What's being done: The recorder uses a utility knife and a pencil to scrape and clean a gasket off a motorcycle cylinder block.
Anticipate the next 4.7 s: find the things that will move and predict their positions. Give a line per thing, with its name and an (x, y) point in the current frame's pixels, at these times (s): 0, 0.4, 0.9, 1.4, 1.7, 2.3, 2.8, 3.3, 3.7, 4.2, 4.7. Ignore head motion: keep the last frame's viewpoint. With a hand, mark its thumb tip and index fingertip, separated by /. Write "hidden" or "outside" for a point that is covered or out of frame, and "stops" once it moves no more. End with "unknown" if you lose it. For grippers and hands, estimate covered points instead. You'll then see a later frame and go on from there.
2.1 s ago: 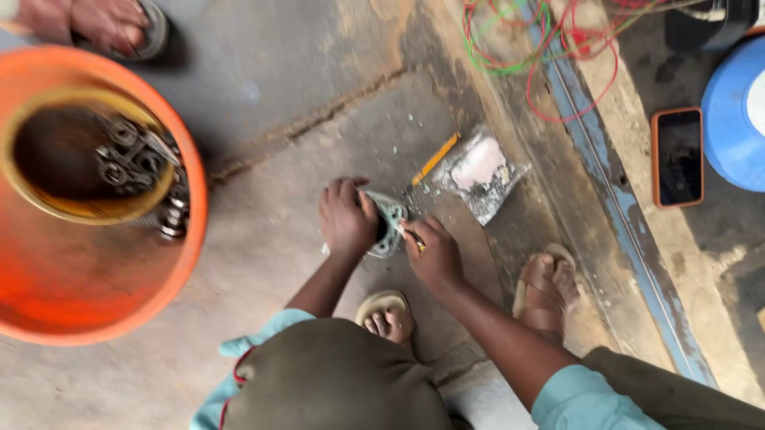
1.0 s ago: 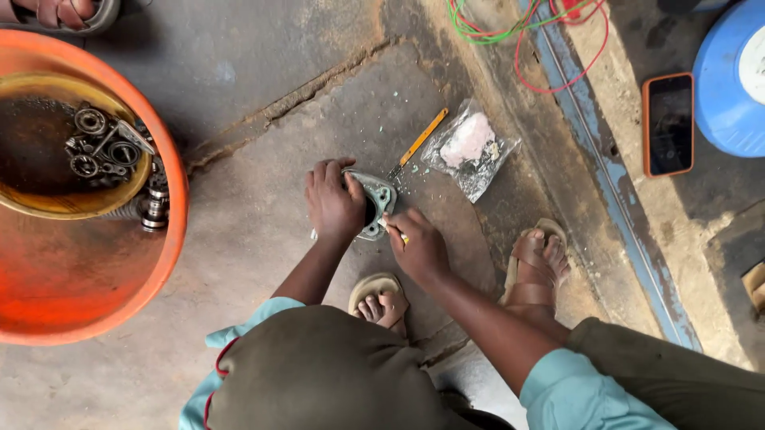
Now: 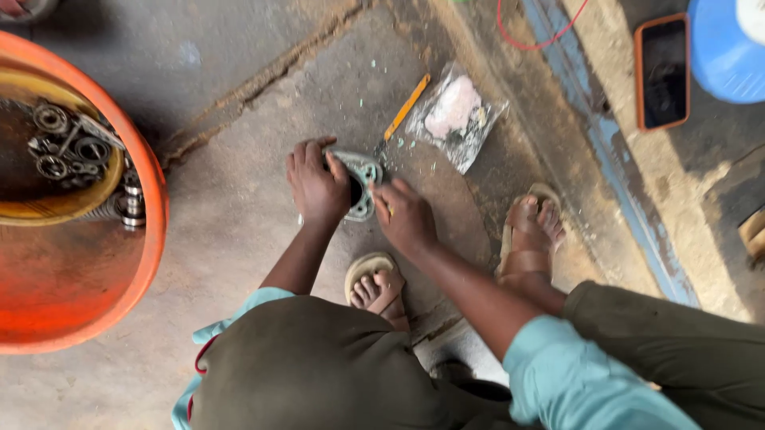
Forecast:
yellow utility knife: (387, 209) (388, 222) (389, 213) (385, 229) (388, 212) (393, 203) (389, 220) (391, 200) (386, 199) (388, 220) (392, 209)
right hand: (375, 202)/(376, 196) (377, 206)/(377, 199) (374, 202)/(377, 185) (372, 215)/(374, 213) (377, 208)/(381, 210) (376, 193)/(381, 192) (375, 200)/(382, 203) (376, 191)/(377, 184) (374, 194)/(382, 198) (372, 207)/(373, 202) (378, 204)/(383, 205)

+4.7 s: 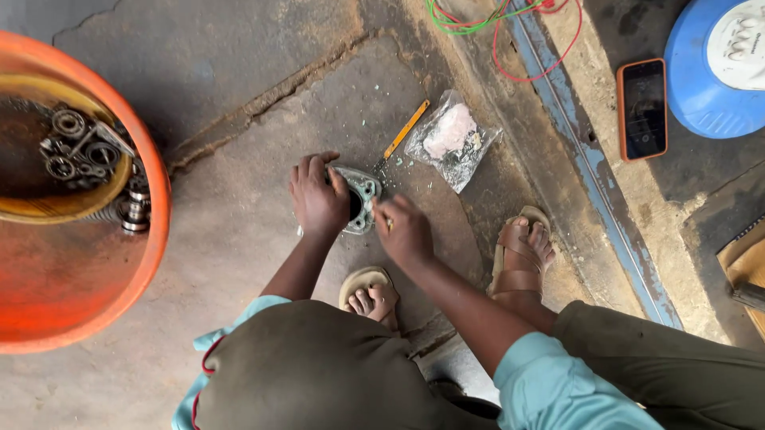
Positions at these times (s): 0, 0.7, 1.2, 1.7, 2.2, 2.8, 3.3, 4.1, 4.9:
yellow utility knife: (390, 223) (389, 216) (384, 225) (394, 275) (392, 277) (394, 277) (399, 268) (400, 271) (408, 270)
right hand: (377, 219)/(382, 220) (376, 208)/(377, 199) (371, 215)/(373, 206) (368, 207)/(371, 198) (369, 206)/(373, 199) (368, 204)/(371, 198) (369, 203)/(371, 196) (368, 202)/(369, 197) (365, 197)/(365, 191)

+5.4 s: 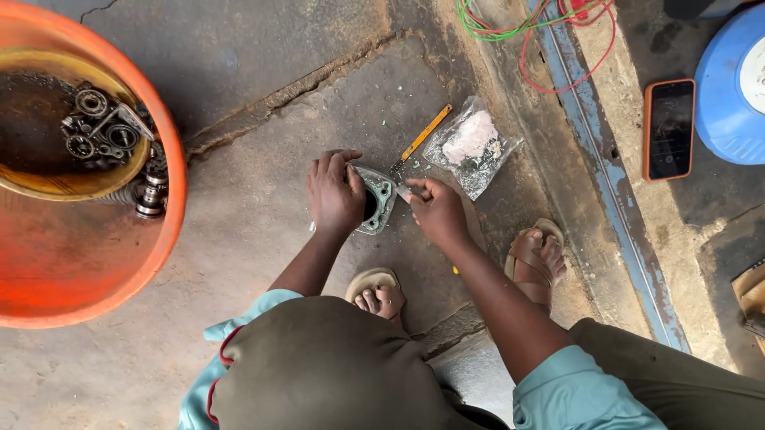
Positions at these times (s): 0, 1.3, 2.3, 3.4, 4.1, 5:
yellow utility knife: (428, 223) (452, 225) (443, 232) (435, 234) (434, 237) (443, 243)
right hand: (406, 197)/(404, 186) (393, 185)/(399, 184) (385, 190)/(392, 190) (392, 203)/(399, 202) (390, 205)/(399, 204) (388, 209)/(395, 210)

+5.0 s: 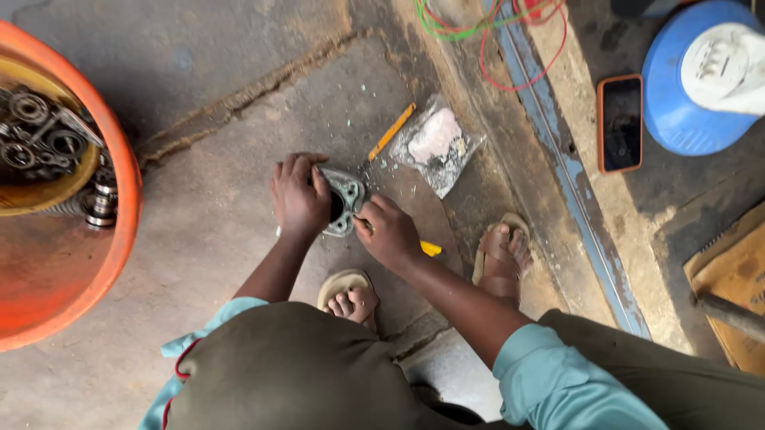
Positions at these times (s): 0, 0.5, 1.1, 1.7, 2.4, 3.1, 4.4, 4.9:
metal motorcycle cylinder block: (337, 202) (332, 204) (349, 188) (326, 161) (325, 160) (330, 212) (294, 191) (300, 202)
yellow utility knife: (418, 245) (444, 232) (467, 188) (472, 179) (460, 182) (443, 221) (409, 260) (397, 287)
left hand: (316, 172)/(322, 161) (325, 171)/(315, 160) (315, 226)/(331, 152) (338, 193)/(277, 130) (331, 195)/(285, 132) (307, 210)/(334, 180) (277, 221)/(241, 151) (340, 246)/(232, 175)
right hand: (362, 212)/(370, 213) (391, 193)/(398, 194) (444, 182)/(452, 181) (448, 178)/(458, 178) (442, 184)/(447, 182) (393, 175)/(394, 171) (400, 195)/(396, 193) (391, 163)/(372, 155)

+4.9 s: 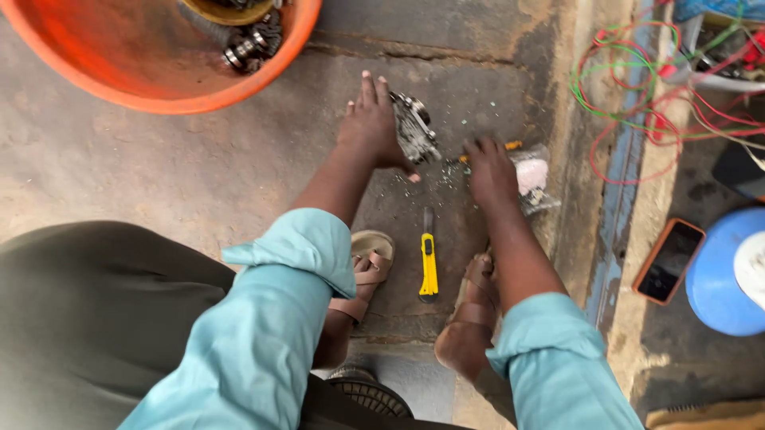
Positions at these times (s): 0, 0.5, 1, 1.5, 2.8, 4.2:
thin orange pencil-like scraper: (490, 152) (464, 175) (485, 177) (439, 135) hidden (437, 150)
left hand: (415, 182)/(377, 75) (377, 169)/(407, 76) (407, 165)/(377, 80) (410, 166)/(376, 82) (408, 173)/(390, 84) (414, 167)/(393, 85)
right hand: (476, 160)/(467, 145) (463, 183)/(465, 169) (481, 164)/(482, 154) (436, 158)/(432, 129) (438, 159)/(430, 128) (418, 156)/(423, 132)

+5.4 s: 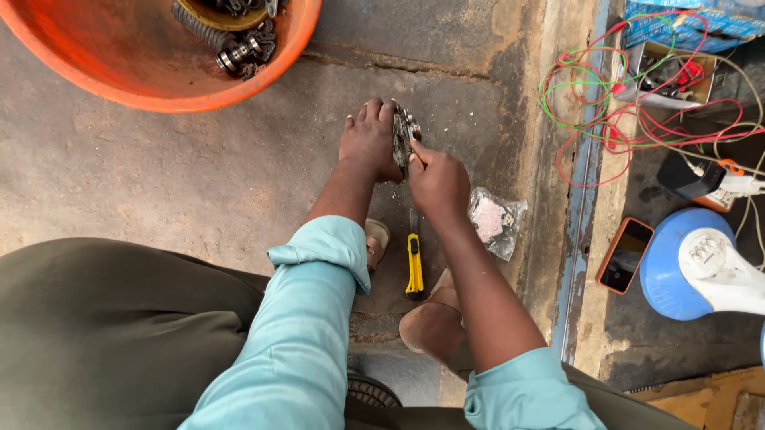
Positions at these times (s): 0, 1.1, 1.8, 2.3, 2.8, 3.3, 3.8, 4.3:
thin orange pencil-like scraper: (416, 153) (419, 166) (415, 157) (398, 175) (405, 168) (394, 173) (400, 160) (396, 164)
left hand: (397, 178)/(387, 99) (403, 176)/(386, 99) (398, 178)/(388, 100) (404, 162)/(382, 92) (401, 171)/(385, 98) (395, 158)/(375, 100) (406, 158)/(355, 103) (404, 156)/(365, 105)
right hand: (409, 158)/(411, 143) (414, 172)/(417, 152) (412, 165)/(413, 147) (399, 181)/(400, 158) (402, 175)/(401, 153) (395, 175)/(397, 154) stops

